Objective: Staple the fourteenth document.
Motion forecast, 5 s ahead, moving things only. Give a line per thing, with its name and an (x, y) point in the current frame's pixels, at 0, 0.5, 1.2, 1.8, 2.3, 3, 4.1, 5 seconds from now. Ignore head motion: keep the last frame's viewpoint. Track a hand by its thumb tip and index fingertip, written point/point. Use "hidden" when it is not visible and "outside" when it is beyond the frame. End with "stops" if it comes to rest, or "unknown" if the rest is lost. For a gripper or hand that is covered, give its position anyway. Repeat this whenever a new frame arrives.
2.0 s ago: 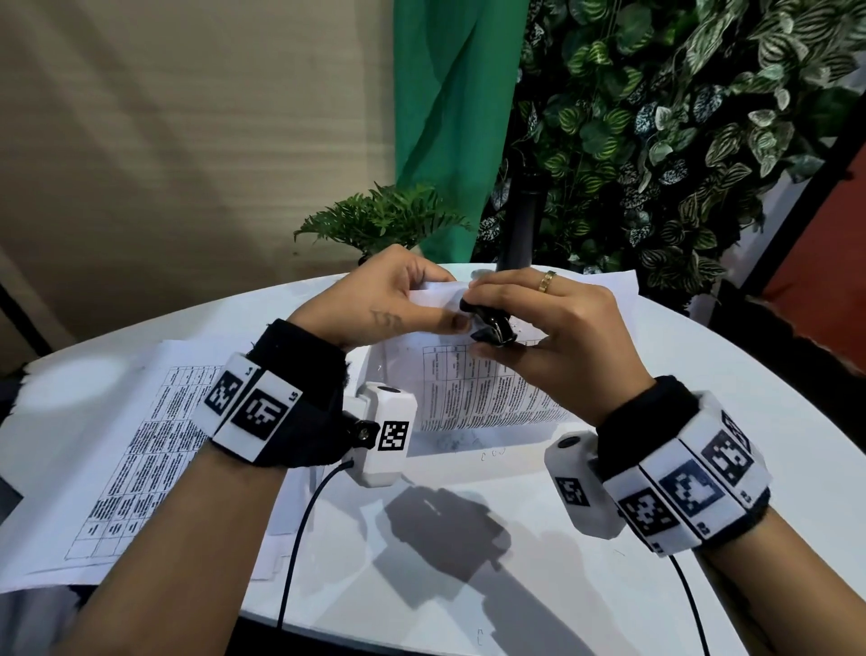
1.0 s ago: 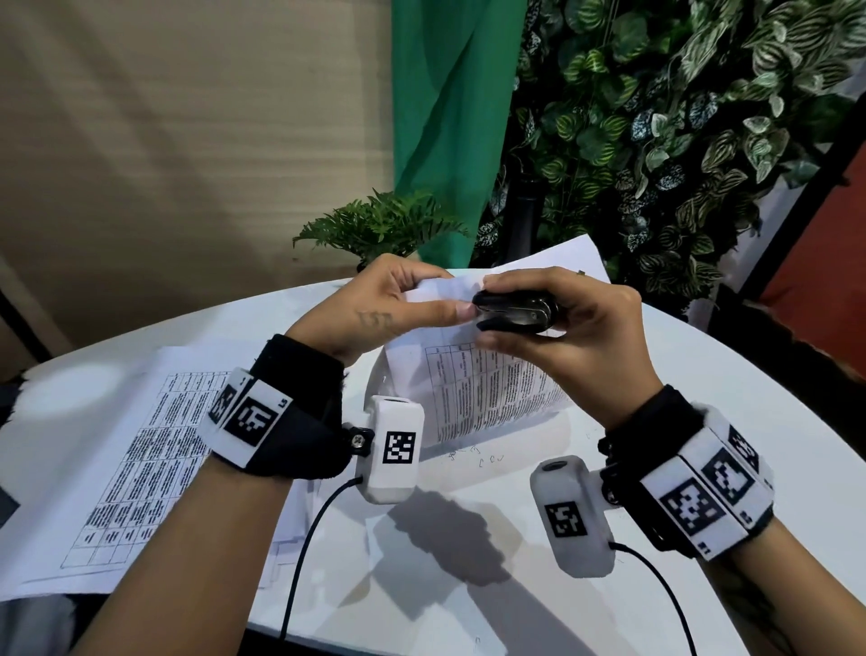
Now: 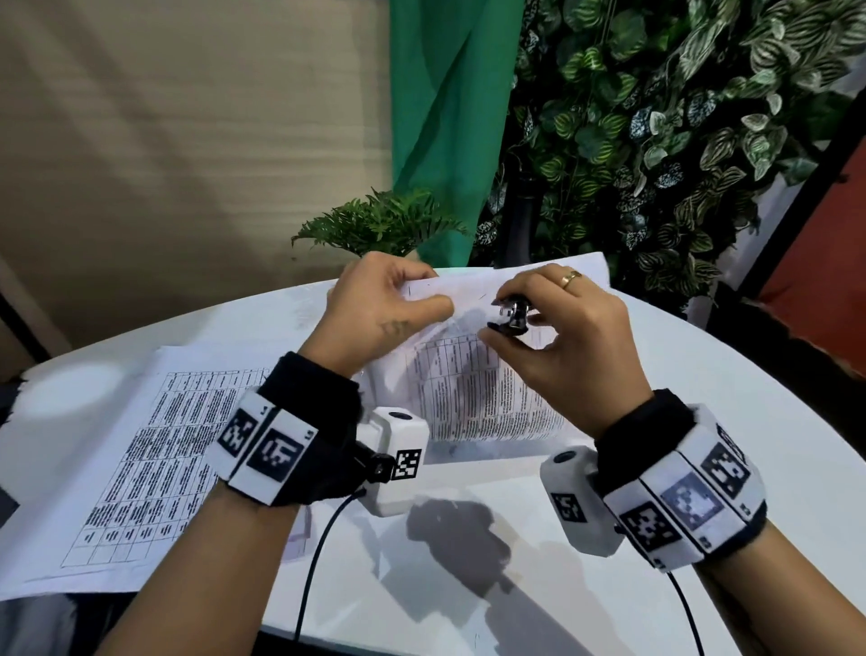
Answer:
black staple remover: (511, 315) (524, 320) (528, 308) (508, 320) (504, 330) (529, 303) (531, 303) (570, 359)
left hand: (458, 303)/(460, 312) (469, 316)/(461, 312) (499, 303)/(489, 299) (494, 311)/(499, 307) (484, 337)/(492, 316) (505, 311)/(501, 306) (469, 272)/(462, 288) (483, 288)/(463, 295)
right hand: (485, 325)/(498, 301) (490, 347)/(510, 304) (492, 343)/(515, 298) (491, 342)/(486, 290) (491, 330)/(483, 304) (492, 323)/(504, 284) (508, 308)/(523, 284) (544, 386)/(545, 354)

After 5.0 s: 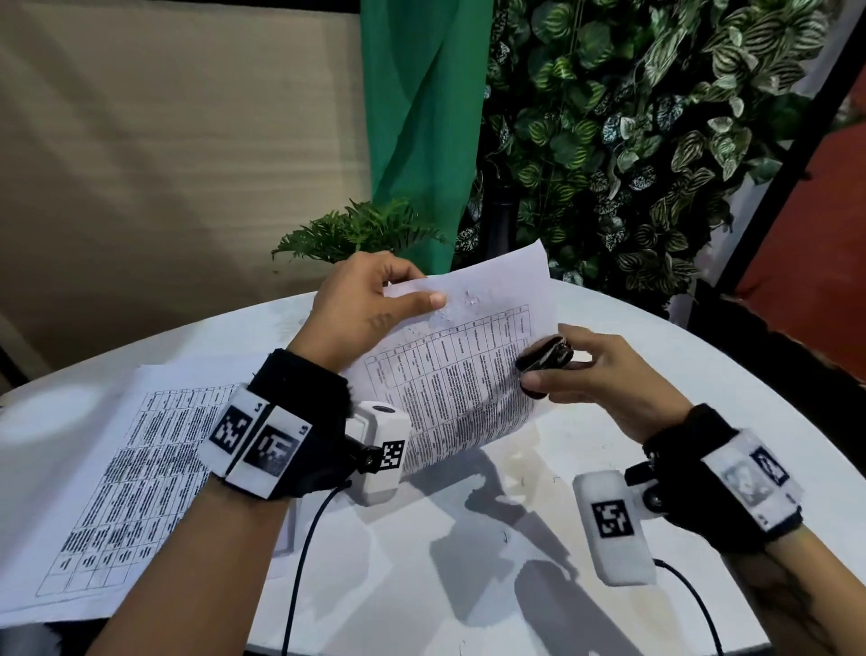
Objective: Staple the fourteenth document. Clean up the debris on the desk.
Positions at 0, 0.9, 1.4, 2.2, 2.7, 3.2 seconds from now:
printed document: (453, 365) (462, 319) (407, 238) (191, 457) stops
black staple remover: (544, 361) (582, 310) (594, 300) (510, 383) (360, 412) (353, 409)
left hand: (455, 295)/(435, 302) (383, 327)/(338, 250) (324, 251)/(300, 215) (193, 424)/(178, 373) (237, 497)/(245, 437) (228, 503)/(241, 437)
right hand: (519, 389)/(520, 357) (586, 335)/(553, 296) (571, 314)/(570, 289) (478, 387)/(499, 397) (345, 419)/(362, 413) (329, 388)/(358, 379)

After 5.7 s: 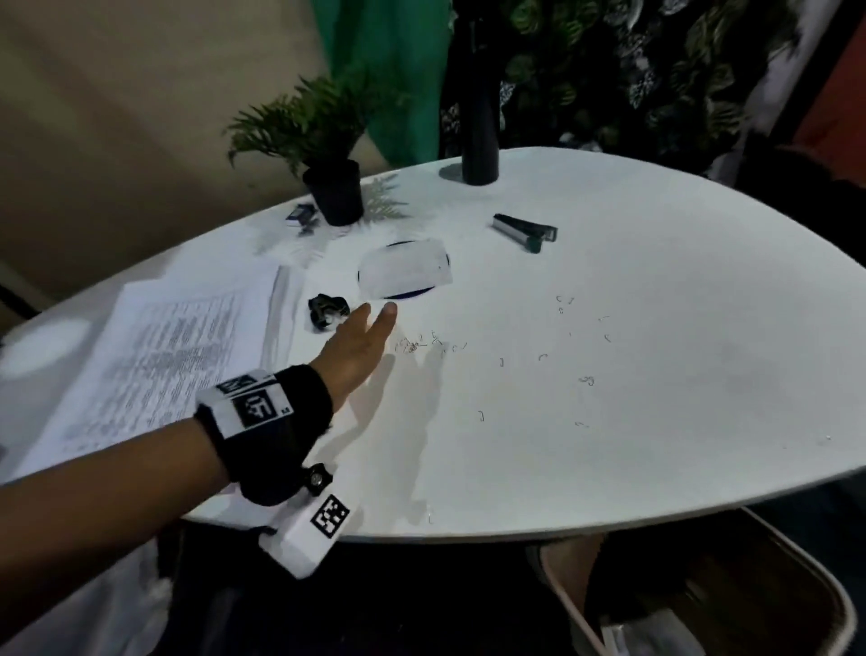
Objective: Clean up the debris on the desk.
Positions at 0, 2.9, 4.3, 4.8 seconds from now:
beige plastic trash bin: hidden hidden (784, 655) (735, 635)

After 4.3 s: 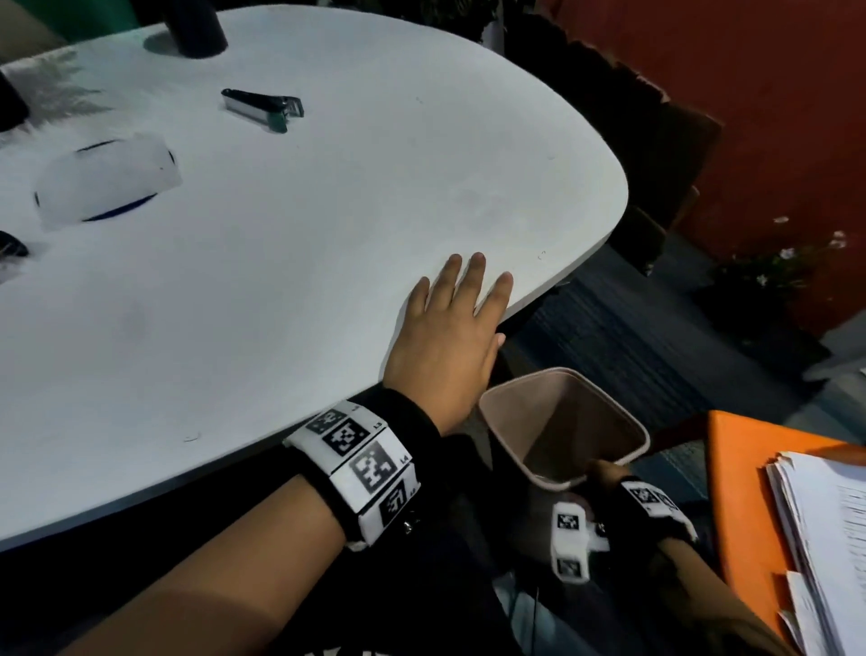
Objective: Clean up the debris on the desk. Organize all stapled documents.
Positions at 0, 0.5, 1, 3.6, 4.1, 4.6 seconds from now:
stack of printed papers: hidden hidden hidden (21, 330) (79, 315) (96, 306)
beige plastic trash bin: (562, 430) (535, 432) (513, 433) hidden hidden hidden
left hand: (497, 331)/(500, 272) (474, 335)/(494, 281) (472, 331)/(490, 280) outside outside outside

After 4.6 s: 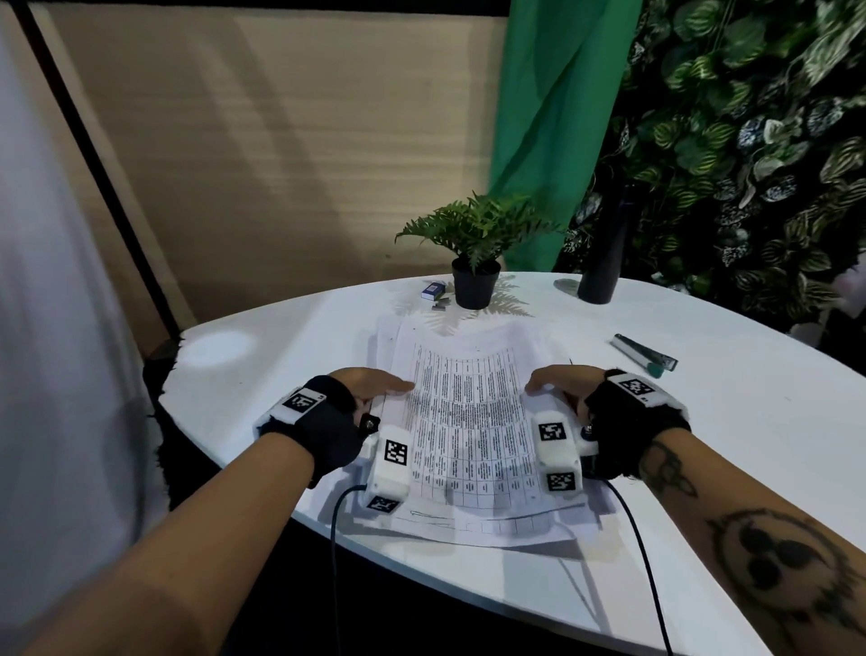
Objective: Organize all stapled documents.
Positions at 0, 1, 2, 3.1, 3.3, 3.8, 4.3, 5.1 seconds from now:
stack of printed papers: (468, 426) (542, 324) (574, 332) (579, 346) (583, 344) (582, 322) (578, 348) (559, 351)
left hand: (411, 388)/(394, 394) (483, 292)/(465, 261) (527, 304)/(510, 257) (488, 170)/(477, 184) (465, 139)/(471, 182) (503, 272)/(489, 237) (477, 139)/(477, 189) (477, 323)/(473, 293)
right hand: (518, 397)/(531, 397) (629, 319)/(673, 282) (649, 345)/(662, 298) (688, 275)/(722, 200) (693, 281)/(762, 182) (670, 344)/(697, 304) (670, 281)/(716, 191) (642, 401)/(641, 361)

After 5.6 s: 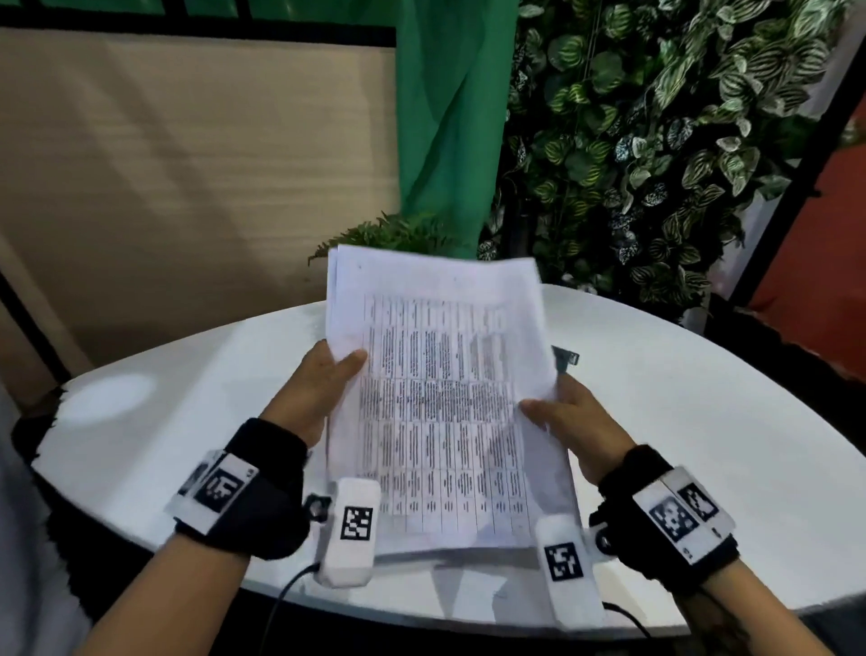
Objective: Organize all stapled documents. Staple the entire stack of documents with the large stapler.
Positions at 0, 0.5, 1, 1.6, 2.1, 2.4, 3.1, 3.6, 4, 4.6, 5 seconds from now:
stack of printed papers: (440, 403) (433, 463) (427, 469) (431, 471) (429, 414) (456, 307) (453, 350) (462, 357) (457, 353) (453, 352) (443, 348)
green and metal stapler: (564, 358) (564, 358) (564, 358) (554, 341) (545, 368) (615, 295) (591, 323) (600, 314) (600, 320) (662, 261) (388, 223)
left hand: (363, 348)/(370, 339) (364, 417)/(348, 422) (360, 414)/(335, 416) (370, 404)/(351, 414) (366, 358)/(359, 342) (369, 306)/(361, 266) (354, 211)/(348, 256) (334, 212)/(344, 233) (307, 182)/(325, 235) (331, 231)/(342, 244) (315, 226)/(341, 255)
right hand: (513, 403)/(517, 388) (506, 458)/(514, 457) (546, 386)/(564, 396) (542, 337)/(560, 344) (510, 363)/(529, 368) (567, 285)/(592, 281) (556, 299)/(574, 294) (569, 291)/(577, 283) (571, 298)/(587, 311) (623, 233)/(643, 217) (385, 240)/(400, 238)

